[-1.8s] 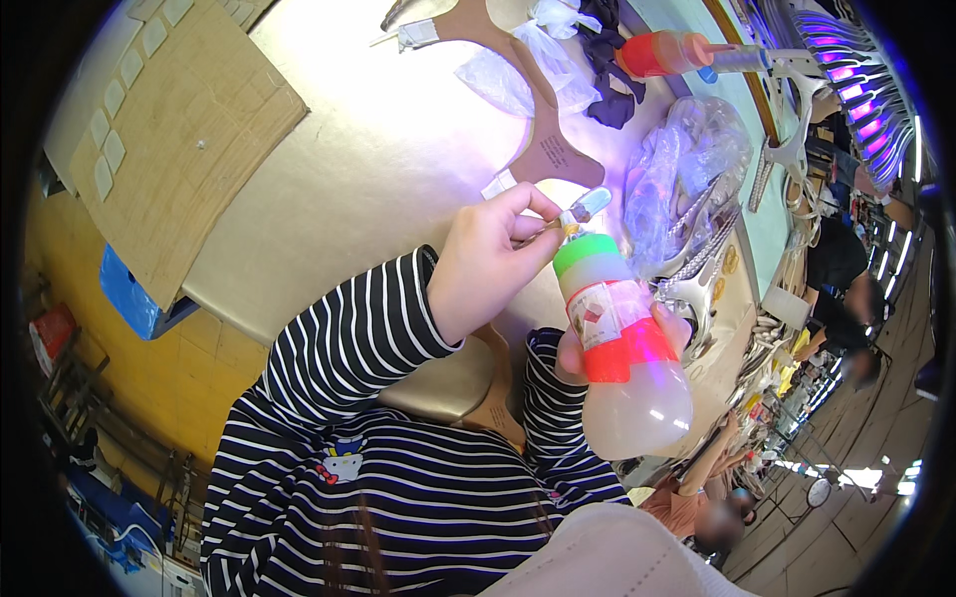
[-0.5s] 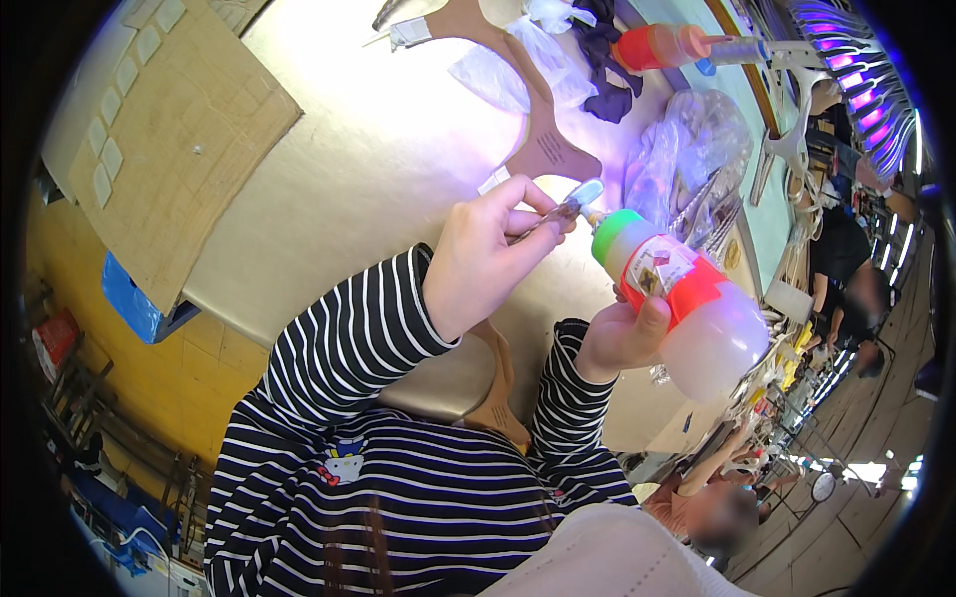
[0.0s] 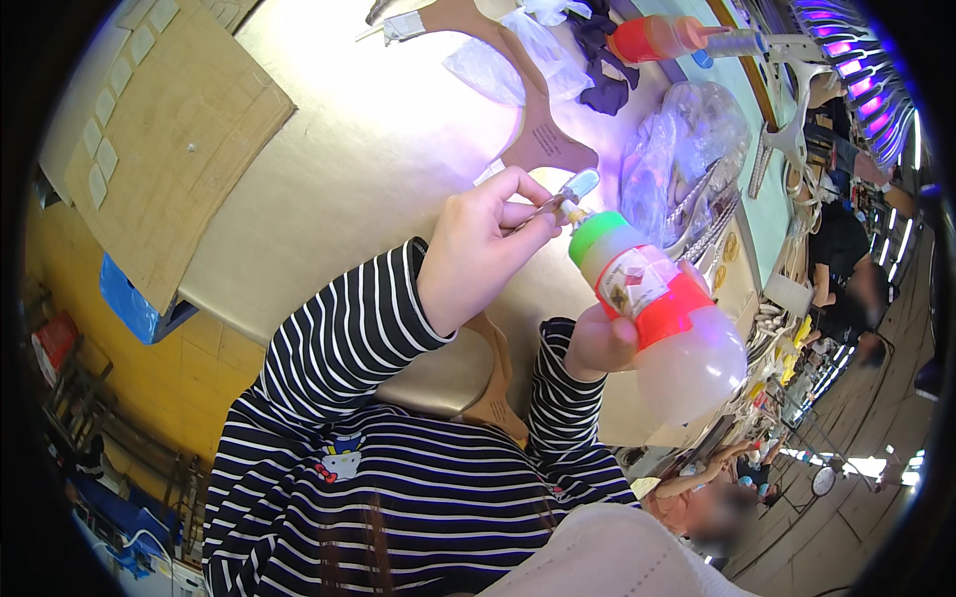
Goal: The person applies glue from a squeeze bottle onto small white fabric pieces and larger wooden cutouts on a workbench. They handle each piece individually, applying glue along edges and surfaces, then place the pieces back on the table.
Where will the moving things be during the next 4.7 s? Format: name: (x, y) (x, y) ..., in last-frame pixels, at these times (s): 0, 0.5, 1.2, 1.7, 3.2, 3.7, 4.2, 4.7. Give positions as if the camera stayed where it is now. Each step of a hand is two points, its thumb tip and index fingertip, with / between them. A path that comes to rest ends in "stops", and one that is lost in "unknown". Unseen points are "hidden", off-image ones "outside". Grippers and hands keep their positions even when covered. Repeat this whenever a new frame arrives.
glue squeeze bottle with green cap and red tape: (654, 310) (641, 312) (650, 319) (623, 321) (672, 283) (689, 290) (695, 274) (678, 275)
left hand: (552, 219)/(546, 212) (549, 222)/(549, 212) (550, 221)/(550, 209) (549, 220)/(547, 213) (550, 231)/(565, 190) (551, 225)/(564, 180) (550, 224)/(557, 192) (551, 219)/(563, 195)
right hand: (602, 329)/(694, 270) (565, 325)/(674, 278) (589, 341)/(690, 292) (548, 352)/(660, 284) (590, 297)/(710, 236) (625, 301)/(711, 235) (661, 295)/(723, 242) (632, 284)/(714, 237)

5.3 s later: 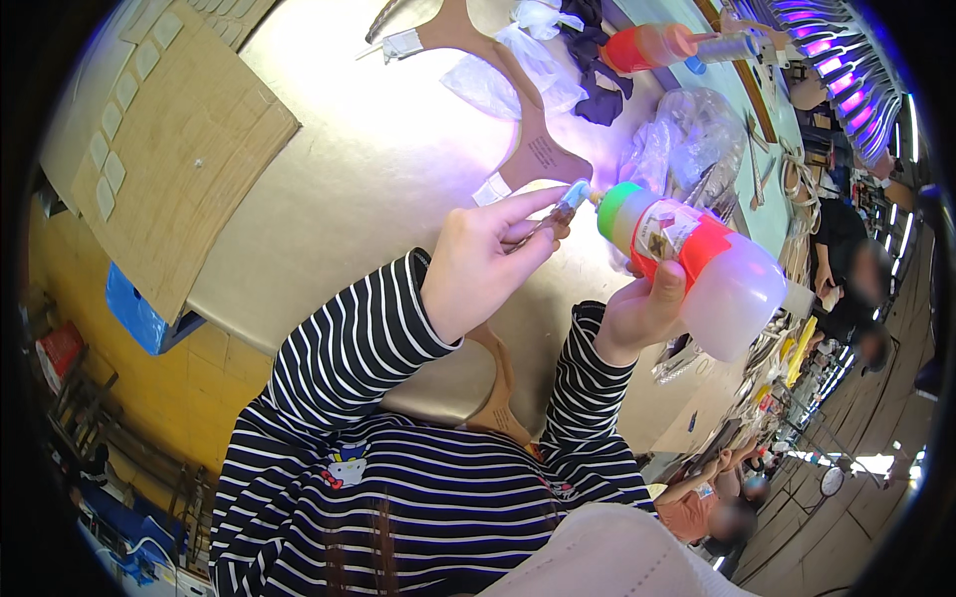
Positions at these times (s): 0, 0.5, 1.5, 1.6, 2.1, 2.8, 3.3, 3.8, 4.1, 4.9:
glue squeeze bottle with green cap and red tape: (690, 261) (678, 271) (693, 266) (709, 267) (701, 248) (683, 268) (692, 382) (630, 324) (640, 335) (640, 332)
brown-backed sandal upper cutout with strap tab: (500, 358) (500, 356) (500, 350) (498, 347) (497, 348) (480, 331) (478, 322) (426, 259) (414, 218) (453, 177)
left hand: (547, 234)/(559, 188) (549, 233)/(560, 189) (551, 230)/(562, 199) (548, 228)/(560, 198) (548, 225)/(559, 198) (544, 216)/(552, 191) (540, 249)/(549, 186) (411, 147)/(412, 97) (387, 101)/(392, 61) (447, 38)/outside
right hand: (659, 267)/(717, 225) (642, 281)/(717, 230) (643, 265)/(724, 225) (681, 276)/(733, 225) (668, 244)/(723, 207) (652, 265)/(687, 242) (713, 402)/(713, 364) (662, 331)/(634, 302) (667, 341)/(643, 316) (668, 336)/(641, 311)

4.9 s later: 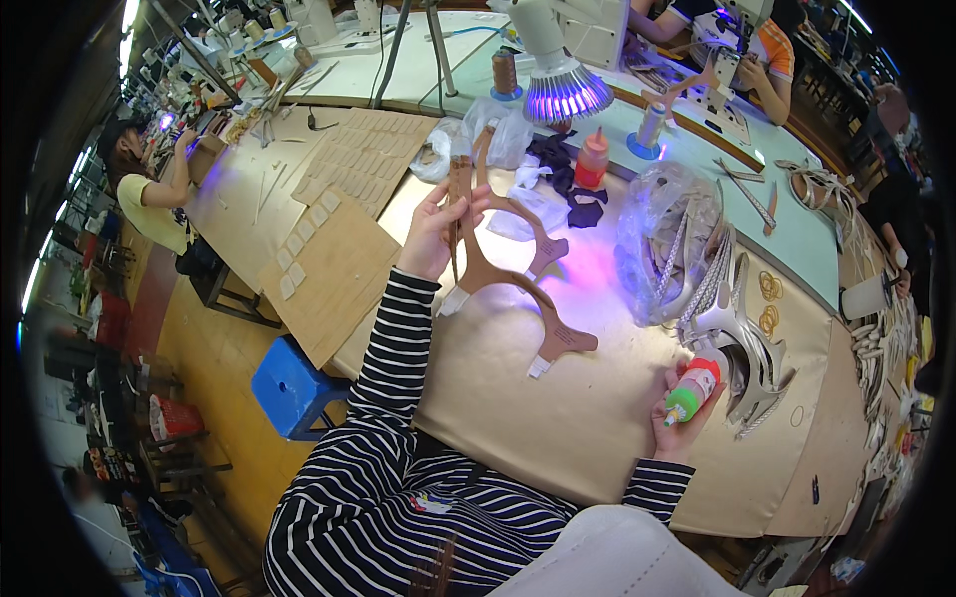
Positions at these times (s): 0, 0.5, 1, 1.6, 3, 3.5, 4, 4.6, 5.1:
glue squeeze bottle with green cap and red tape: (695, 385) (696, 384) (667, 379) (660, 378) (661, 373) (666, 371) (668, 373) (763, 396) (812, 440)
brown-backed sandal upper cutout with strap tab: (494, 276) (493, 231) stops
left hand: (463, 199)/(467, 177) (461, 201)/(433, 175) (514, 358)/(528, 325) (641, 351)/(653, 327) unknown
right hand: (726, 381)/(687, 363) (725, 383)/(685, 360) (695, 366)/(664, 356) (684, 362)/(649, 359) (685, 360)/(653, 352) (690, 358)/(660, 349) (693, 359)/(663, 349) (792, 413)/(756, 363) (824, 462)/(819, 418)

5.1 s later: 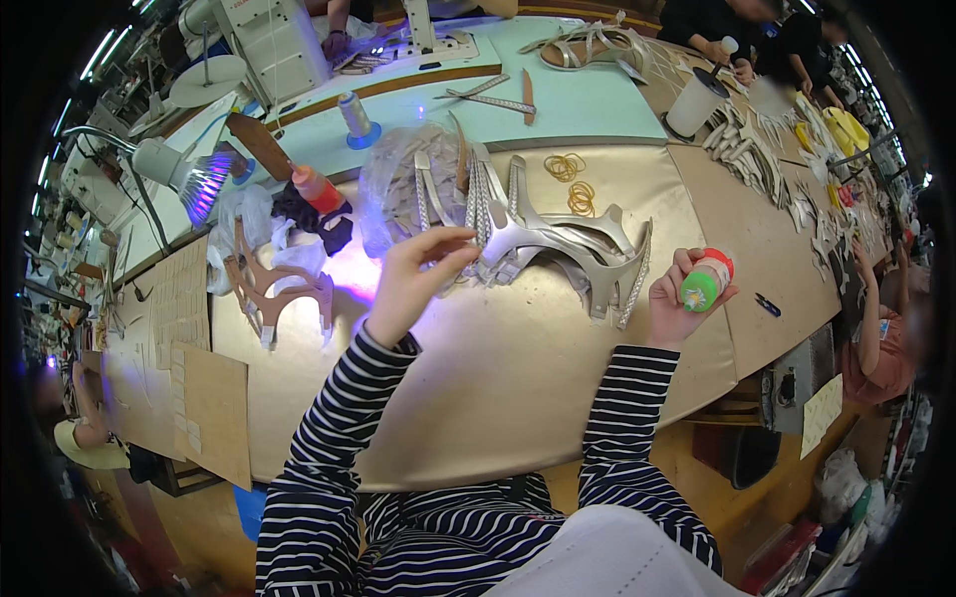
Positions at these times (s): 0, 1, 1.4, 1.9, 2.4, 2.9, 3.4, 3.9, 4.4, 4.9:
glue squeeze bottle with green cap and red tape: (707, 279) (711, 282) (700, 276) (708, 280) (666, 259) (585, 280) (439, 398) (393, 388) (390, 347) (473, 269)
silver sandal upper cutout with brown back and strap tab: (568, 246) (507, 335) (502, 336) (472, 378) (393, 384) (369, 368) (366, 362) (339, 362) (320, 350) (321, 346)
left hand: (465, 258)/(465, 236) (442, 317)/(458, 283) (584, 310)/(574, 276) (458, 342)/(506, 321) (323, 325)/(332, 298) (345, 343)/(344, 324) (371, 372)/(362, 364) (353, 348)/(337, 344) (329, 335)/(314, 325) (324, 334)/(309, 327)
right hand: (739, 289)/(698, 254) (739, 294)/(704, 257) (730, 285)/(692, 251) (732, 289)/(703, 258) (700, 260)/(655, 238) (634, 279)/(564, 249) (484, 457)/(410, 380) (416, 452)/(369, 363) (432, 405)/(363, 315) (523, 277)/(449, 226)

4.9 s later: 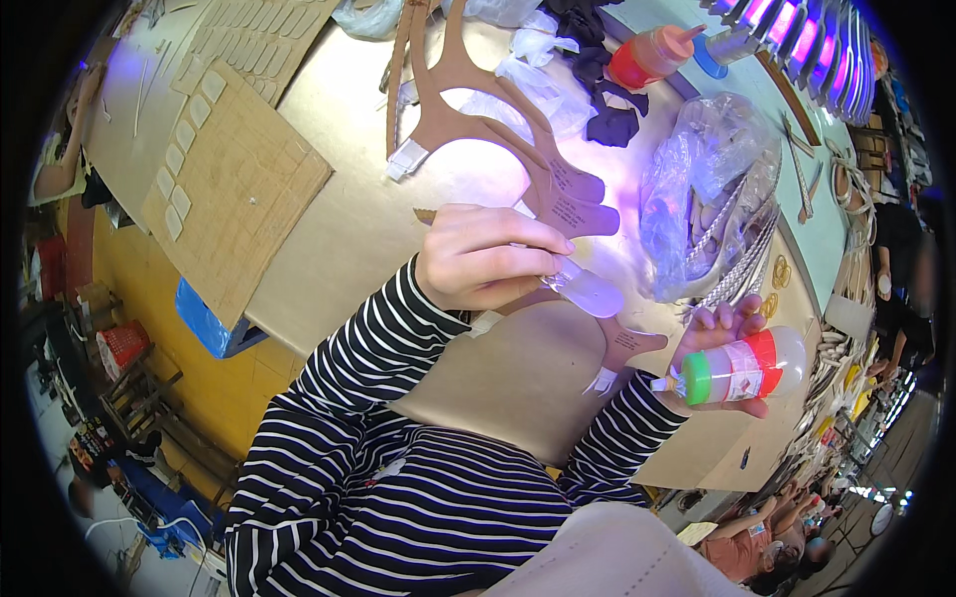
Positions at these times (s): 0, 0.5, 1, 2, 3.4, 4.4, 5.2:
glue squeeze bottle with green cap and red tape: (738, 369) (737, 365) (731, 357) (634, 442) (666, 415) (615, 478) (608, 476)
silver sandal upper cutout with brown back and strap tab: (545, 296) (525, 288) (522, 286) (558, 318) (545, 322) (569, 332) (566, 328)
left hand: (550, 272)/(554, 260) (520, 210)/(515, 191) (515, 174)/(520, 156) (569, 357)/(568, 372) (579, 271)/(586, 251) (560, 397)/(566, 410) (563, 392)/(558, 404)
right hand: (759, 426)/(761, 318) (759, 421)/(755, 313) (755, 416)/(749, 306) (623, 517)/(609, 392) (681, 487)/(671, 349) (569, 528)/(596, 432) (555, 508)/(590, 426)

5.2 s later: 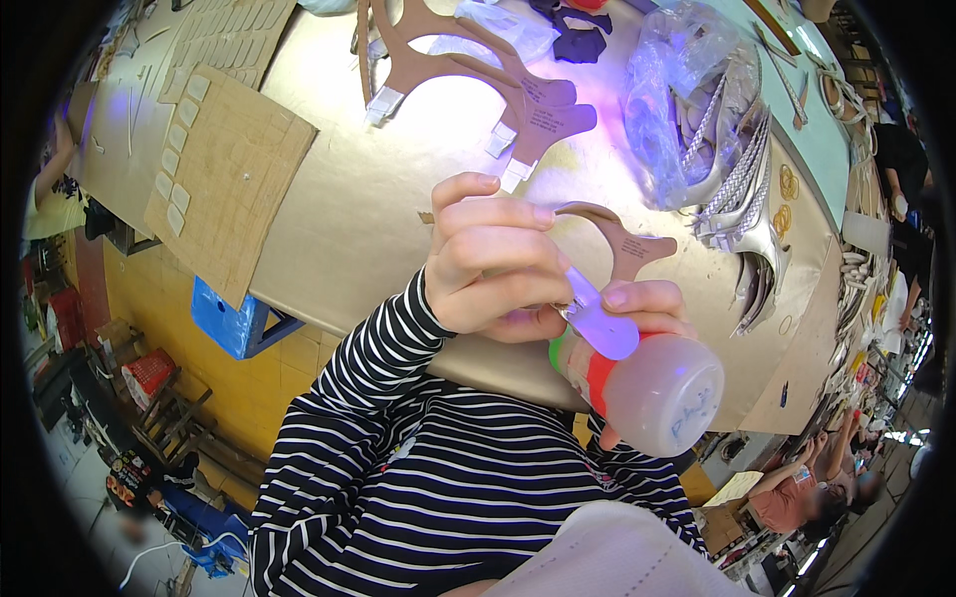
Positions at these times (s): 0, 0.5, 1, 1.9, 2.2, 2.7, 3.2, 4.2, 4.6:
glue squeeze bottle with green cap and red tape: (635, 384) (627, 393) (627, 392) (735, 335) (745, 302) (673, 228) (635, 228) (615, 225) (607, 231)
silver sandal upper cutout with brown back and strap tab: (556, 216) (552, 213) (552, 212) (541, 232) (536, 232) (520, 229) stops
left hand: (568, 294)/(560, 299) (571, 310)/(549, 302) (568, 312)/(550, 303) (528, 120)/(542, 111) (517, 113)/(534, 103) (523, 134)/(531, 124) stops
right hand: (579, 434)/(603, 325) (565, 373)/(596, 337) (564, 400)/(597, 328) (732, 424)/(759, 236) (745, 391)/(788, 223) (579, 305)/(709, 163) (530, 303)/(671, 174) (513, 277)/(652, 171) (507, 283)/(656, 175)

